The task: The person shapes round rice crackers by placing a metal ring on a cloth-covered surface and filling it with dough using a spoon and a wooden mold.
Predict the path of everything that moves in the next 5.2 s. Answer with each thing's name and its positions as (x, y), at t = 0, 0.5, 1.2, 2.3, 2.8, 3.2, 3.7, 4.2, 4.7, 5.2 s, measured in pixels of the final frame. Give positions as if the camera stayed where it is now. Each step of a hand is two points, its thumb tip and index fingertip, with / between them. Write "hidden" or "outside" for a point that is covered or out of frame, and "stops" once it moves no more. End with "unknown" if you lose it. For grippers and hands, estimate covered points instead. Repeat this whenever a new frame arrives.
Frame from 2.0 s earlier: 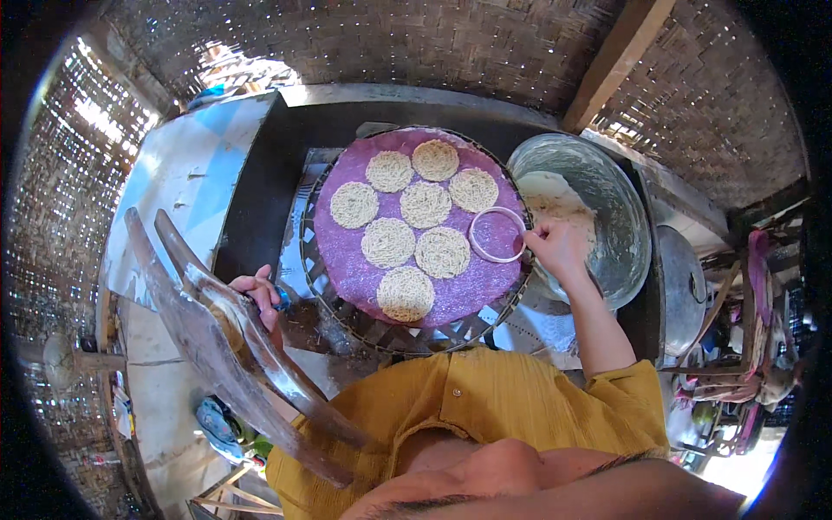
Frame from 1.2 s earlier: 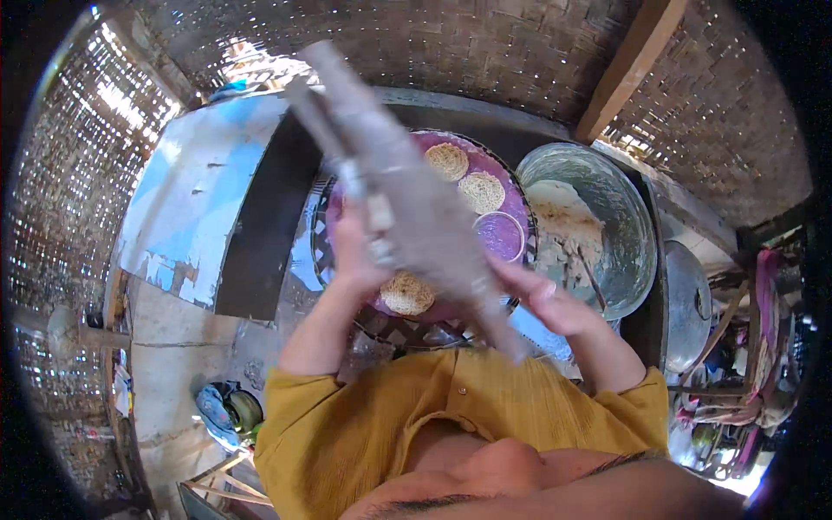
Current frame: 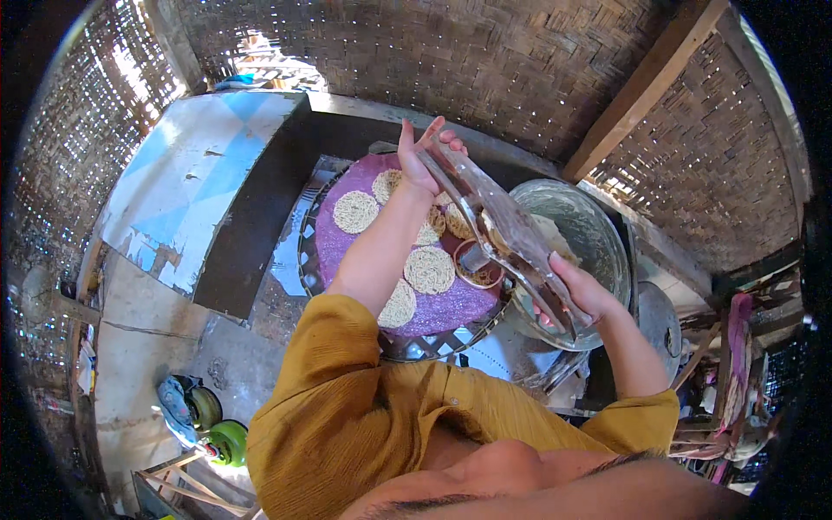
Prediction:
white ring mold: (478, 264) (478, 264) (478, 264) (478, 264) (478, 264) (478, 264) (478, 264) (478, 261) (486, 245) (255, 265)
wooden press half with blue barrel: (489, 243) (508, 240) (505, 246) (549, 235) (559, 268) (559, 276) (547, 341) (560, 356) (561, 368) (512, 385)
wooden press half with white plunger: (514, 231) (529, 229) (521, 236) (569, 235) (576, 269) (575, 275) (564, 340) (575, 355) (577, 366) (526, 388)
left hand: (403, 119)/(443, 118) (431, 120)/(466, 123) (439, 121)/(464, 131) (481, 232)/(468, 237) (465, 287)/(466, 257) (471, 287)/(476, 253) (467, 296)/(497, 230) (464, 288)/(503, 224) (468, 276)/(497, 193) (253, 274)/(253, 245)
right hand: (552, 254)/(533, 288) (566, 257)/(556, 287) (552, 277)/(542, 297) (587, 281)/(560, 298) (592, 312)/(561, 327) (574, 337)/(557, 329) (528, 405)/(539, 380) (531, 414)/(541, 399) (529, 427)/(542, 409) (523, 442)/(529, 433)

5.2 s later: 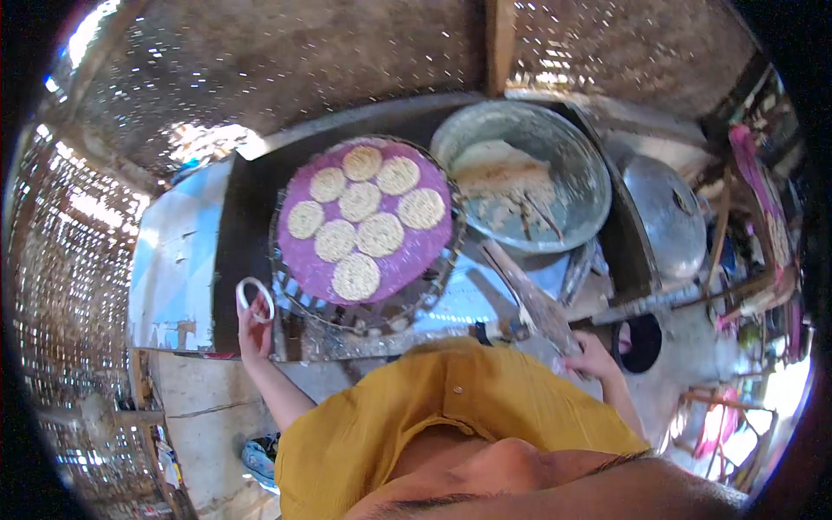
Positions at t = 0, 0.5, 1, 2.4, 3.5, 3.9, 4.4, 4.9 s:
white ring mold: (255, 300) (327, 327) hidden hidden hidden hidden hidden hidden
wooden press half with blue barrel: (526, 309) (543, 249) (465, 183) (388, 101) (301, 169) (348, 174) (368, 181) (481, 161)
wooden press half with white plunger: (542, 307) (563, 241) (491, 186) (515, 105) (437, 188) (463, 208) (440, 229) (491, 219)
flat dough spatula: (541, 216) hidden hidden (536, 187) (544, 194) (528, 212) (555, 202) (592, 141)
left hand: (253, 307)/(249, 286) (310, 270)/(283, 238) (499, 189)/(496, 164) (414, 104)/(428, 95) (364, 186)/(339, 143) (415, 186)/(393, 151) (420, 179)/(407, 144) (506, 170)/(487, 142)
right hand: (562, 363)/(566, 351) (561, 319)/(554, 306) (514, 235)/(530, 215) (527, 193)/(528, 171) (571, 203)/(563, 196) (552, 221)/(549, 215) (583, 213)/(577, 212) (624, 167)/(600, 165)

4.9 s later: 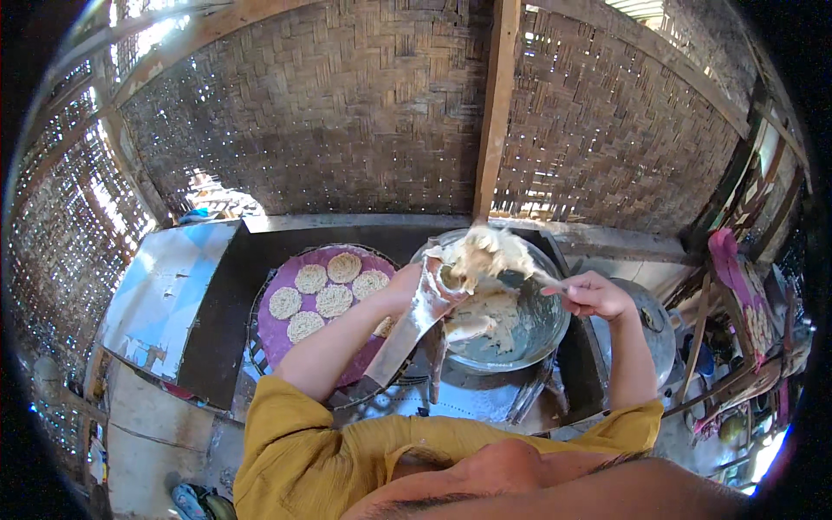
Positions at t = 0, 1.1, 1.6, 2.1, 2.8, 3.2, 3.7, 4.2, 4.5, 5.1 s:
wooden press half with blue barrel: (438, 286) (448, 283) (429, 271) (448, 283) (416, 269) (442, 280) (442, 256) (456, 269) (436, 264) (425, 266)
wooden press half with white plunger: (439, 338) (445, 342) (436, 333) (445, 334) (435, 331) (439, 339) (465, 313) (472, 310) (454, 332) (442, 325)
flat dough spatula: (536, 273) (523, 242) (521, 249) (497, 263) (504, 261) (488, 260) (471, 251) (502, 269) (490, 298) (493, 295)
left hand: (458, 296)/(448, 269) (456, 294)/(452, 268) (446, 286)/(435, 274) (453, 293)/(441, 274) (444, 291)/(449, 271) (440, 296)/(447, 267) (450, 266)/(454, 245) (458, 271)/(449, 253) (441, 266)/(431, 258) (449, 264)/(454, 258)
right hand: (566, 295)/(546, 294) (546, 242)/(546, 231) (564, 241)/(563, 228) (500, 267)/(509, 257) (543, 270)/(549, 257) (500, 261)/(501, 256) (502, 280)/(501, 274) (524, 287)/(533, 281) (509, 316)/(517, 306) (521, 312)/(528, 305)

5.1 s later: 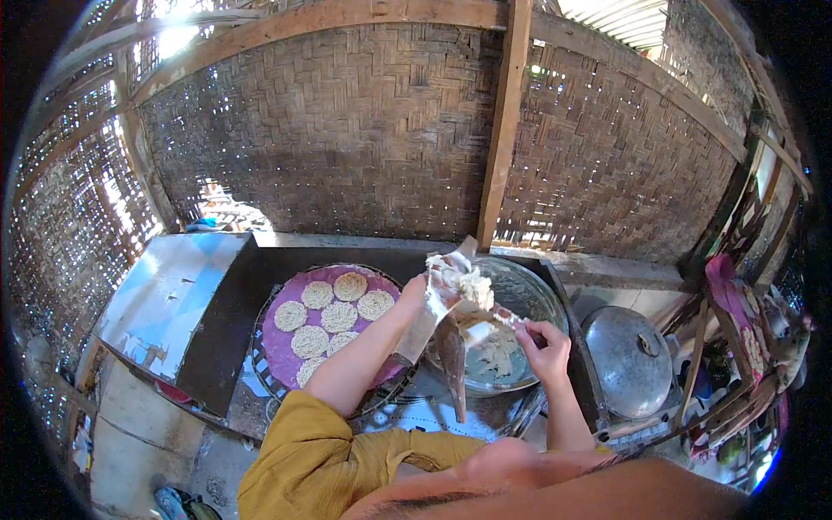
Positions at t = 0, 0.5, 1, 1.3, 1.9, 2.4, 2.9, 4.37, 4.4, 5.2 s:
wooden press half with blue barrel: (442, 289) (488, 296) (478, 302) (480, 302) (469, 304) (452, 301) (435, 292) (355, 242) (354, 239) (517, 363)
wooden press half with white plunger: (454, 346) (467, 347) (455, 352) (459, 352) (460, 366) (452, 359) (445, 347) (415, 316) (421, 308) (476, 287)
flat dough spatula: (504, 317) (518, 308) (512, 304) (510, 313) (515, 310) (515, 317) (518, 321) (481, 389) (486, 380) (491, 347)
left hand: (465, 287)/(469, 283) (478, 309)/(471, 297) (477, 313)/(467, 300) (478, 312)/(470, 299) (477, 308)/(468, 285) (464, 290)/(472, 284) (445, 267)/(466, 267) (370, 281)/(369, 267) (375, 279)/(371, 263) (484, 345)/(486, 338)
right hand: (529, 334)/(536, 329) (531, 324)/(536, 320) (528, 321)/(529, 320) (520, 328)/(523, 323) (526, 327)/(531, 321) (527, 331)/(533, 325) (530, 336)/(536, 330) (493, 394)/(496, 387) (498, 392)/(499, 385) (498, 371)/(498, 370)

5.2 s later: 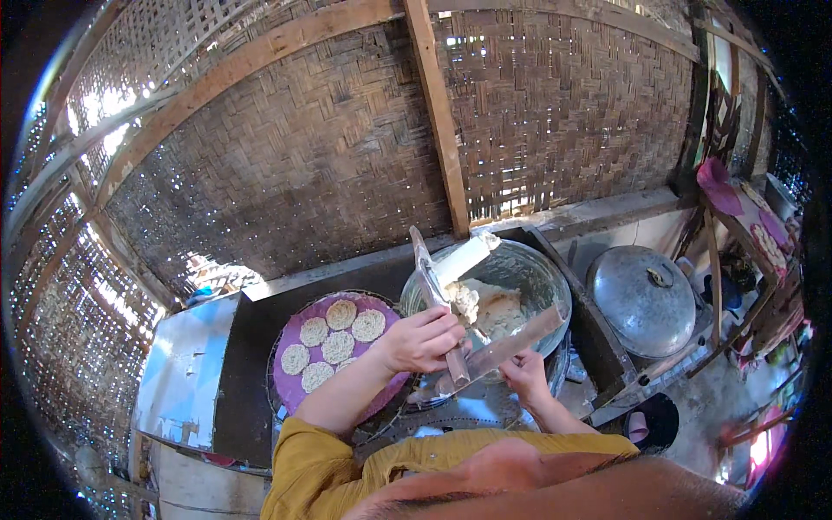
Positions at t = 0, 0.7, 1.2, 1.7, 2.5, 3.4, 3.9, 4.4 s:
wooden press half with blue barrel: (501, 351) (292, 288) (294, 283) (298, 288) (377, 342) (471, 407) (476, 431) (441, 426)
wooden press half with white plunger: (434, 289) (401, 325) (383, 327) (386, 334) (456, 360) (516, 400) (483, 458) (451, 454)
flat dough spatula: (481, 337) (498, 323) (474, 343) hidden hidden hidden (445, 359) (445, 359)
left hand: (462, 343)/(459, 336) (342, 311)/(328, 297) (317, 304)/(310, 285) (320, 313)/(313, 294) (399, 380)/(390, 348) (440, 428)/(446, 391) (299, 416)/(295, 397) (277, 371)/(269, 365)
right hand: (495, 359)/(495, 357) (512, 338)/(512, 334) (490, 355)/(490, 347) (480, 342)/(442, 338) (452, 395)/(489, 314) (552, 472)/(514, 431) (530, 466)/(512, 430) (475, 421)/(470, 398)

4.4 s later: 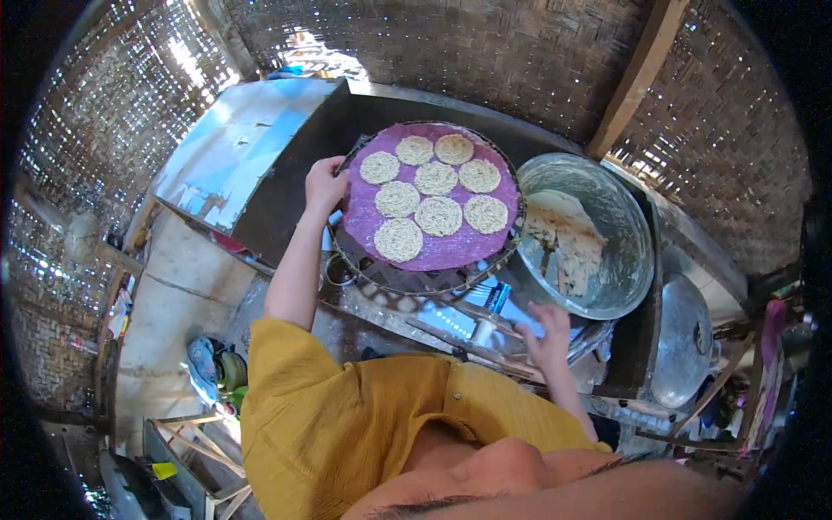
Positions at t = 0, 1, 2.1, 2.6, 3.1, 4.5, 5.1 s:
pink sheet with round crackers: (430, 196) (455, 204) (246, 123) (234, 123) (221, 125) stops
empty pink sheet: hidden hidden hidden hidden (217, 233) (171, 245) (165, 212)
left hand: (348, 172)/(341, 162) (399, 154)/(398, 140) (204, 137)/(204, 130) (191, 135)/(189, 135) (146, 210)/(146, 211) (171, 247)/(168, 244) (163, 236)/(153, 231)
right hand: (518, 331)/(529, 307) (519, 247)/(527, 240) (287, 94)/(288, 82) (266, 128)/(265, 114) (283, 158)/(275, 140) (277, 265)/(272, 233) (260, 199)/(272, 197)

